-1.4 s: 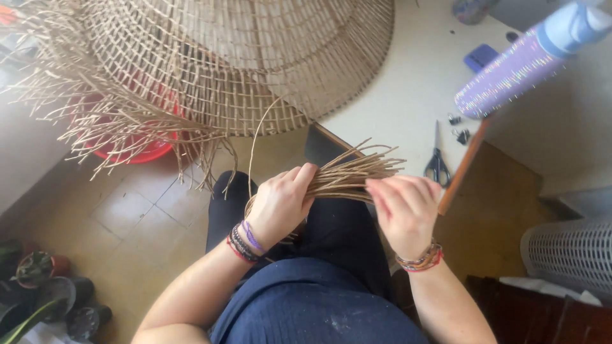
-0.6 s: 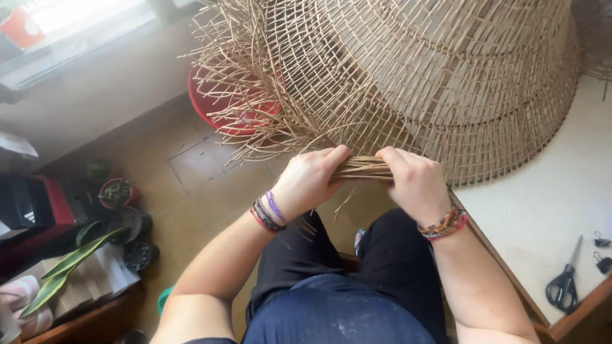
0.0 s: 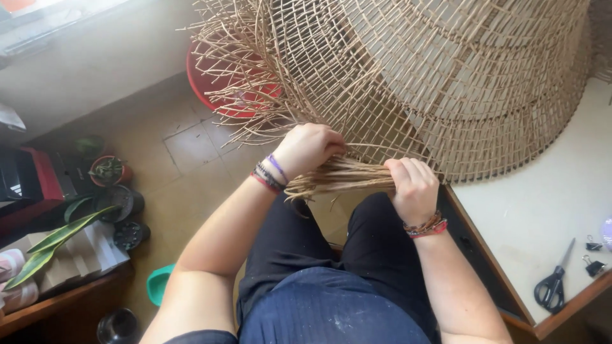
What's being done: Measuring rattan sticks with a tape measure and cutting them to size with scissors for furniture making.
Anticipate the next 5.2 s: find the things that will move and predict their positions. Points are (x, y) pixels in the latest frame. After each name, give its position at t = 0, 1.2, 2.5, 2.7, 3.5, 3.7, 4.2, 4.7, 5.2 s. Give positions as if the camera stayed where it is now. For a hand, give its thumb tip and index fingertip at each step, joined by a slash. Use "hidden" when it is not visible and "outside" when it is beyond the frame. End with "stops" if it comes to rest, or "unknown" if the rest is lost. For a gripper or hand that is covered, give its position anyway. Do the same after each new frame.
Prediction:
bundle of rattan sticks: (368, 175) (290, 184) outside (119, 3) (265, 81) (270, 89) (259, 93) (254, 89) (255, 74)
left hand: (341, 150)/(343, 149) (261, 168)/(269, 164) (47, 26)/(41, 12) (80, 44)/(75, 43) (241, 101)/(234, 103) (249, 110)/(246, 113) (239, 100)/(238, 105) (231, 92)/(231, 98) (234, 96)/(231, 101)
right hand: (386, 166)/(388, 167) (295, 167)/(305, 162) outside (143, 8)/(159, 4) (272, 85)/(281, 86) (274, 86)/(281, 88) (268, 94)/(275, 97) (270, 82)/(277, 83) (261, 74)/(272, 75)

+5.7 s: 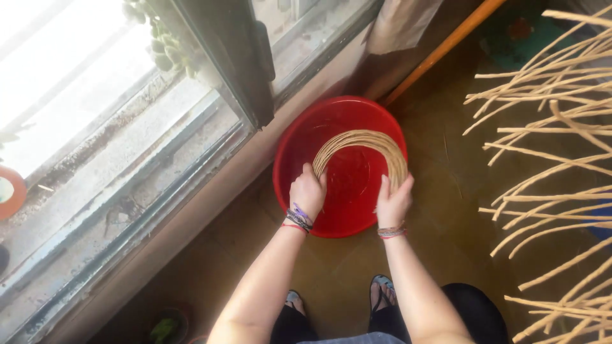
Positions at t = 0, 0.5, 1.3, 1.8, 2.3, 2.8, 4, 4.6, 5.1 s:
bundle of rattan sticks: (361, 138) (351, 159) (407, 189) hidden outside outside stops
left hand: (327, 173)/(312, 176) (318, 194)/(308, 196) (323, 246)/(303, 228) unknown
right hand: (386, 176)/(406, 171) (372, 192)/(387, 190) (437, 279)/(474, 264) unknown

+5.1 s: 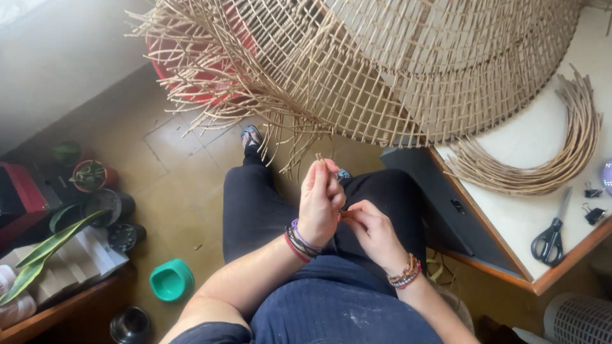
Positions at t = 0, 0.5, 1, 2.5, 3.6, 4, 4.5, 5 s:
single rattan strand: (341, 212) (376, 206) (405, 172) (332, 159) (341, 138) (343, 143) (335, 144) (331, 141)
left hand: (318, 163)/(333, 170) (327, 169)/(357, 166) (349, 148)/(341, 143) (330, 178)/(326, 186) (338, 121)/(333, 93) (331, 146)/(350, 130) (341, 155)/(332, 138) (319, 73)/(333, 94)
right hand: (346, 218)/(341, 215) (386, 220)/(375, 224) (420, 187)/(415, 174) (333, 152)/(328, 163) (346, 136)/(345, 135) (343, 146)/(334, 147) (349, 142)/(338, 144) (338, 156)/(333, 172)

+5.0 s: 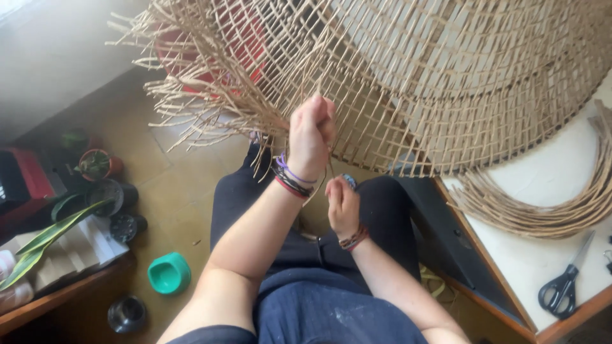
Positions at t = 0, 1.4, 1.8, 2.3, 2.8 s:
left hand: (316, 96)/(331, 120) (335, 212)/(320, 216) (323, 212)/(314, 218) (425, 260)/(414, 254) (458, 254)/(452, 251)
right hand: (336, 180)/(329, 194) (342, 155)/(344, 123) (349, 156)/(361, 121) (496, 205)/(500, 199) (545, 222)/(541, 218)

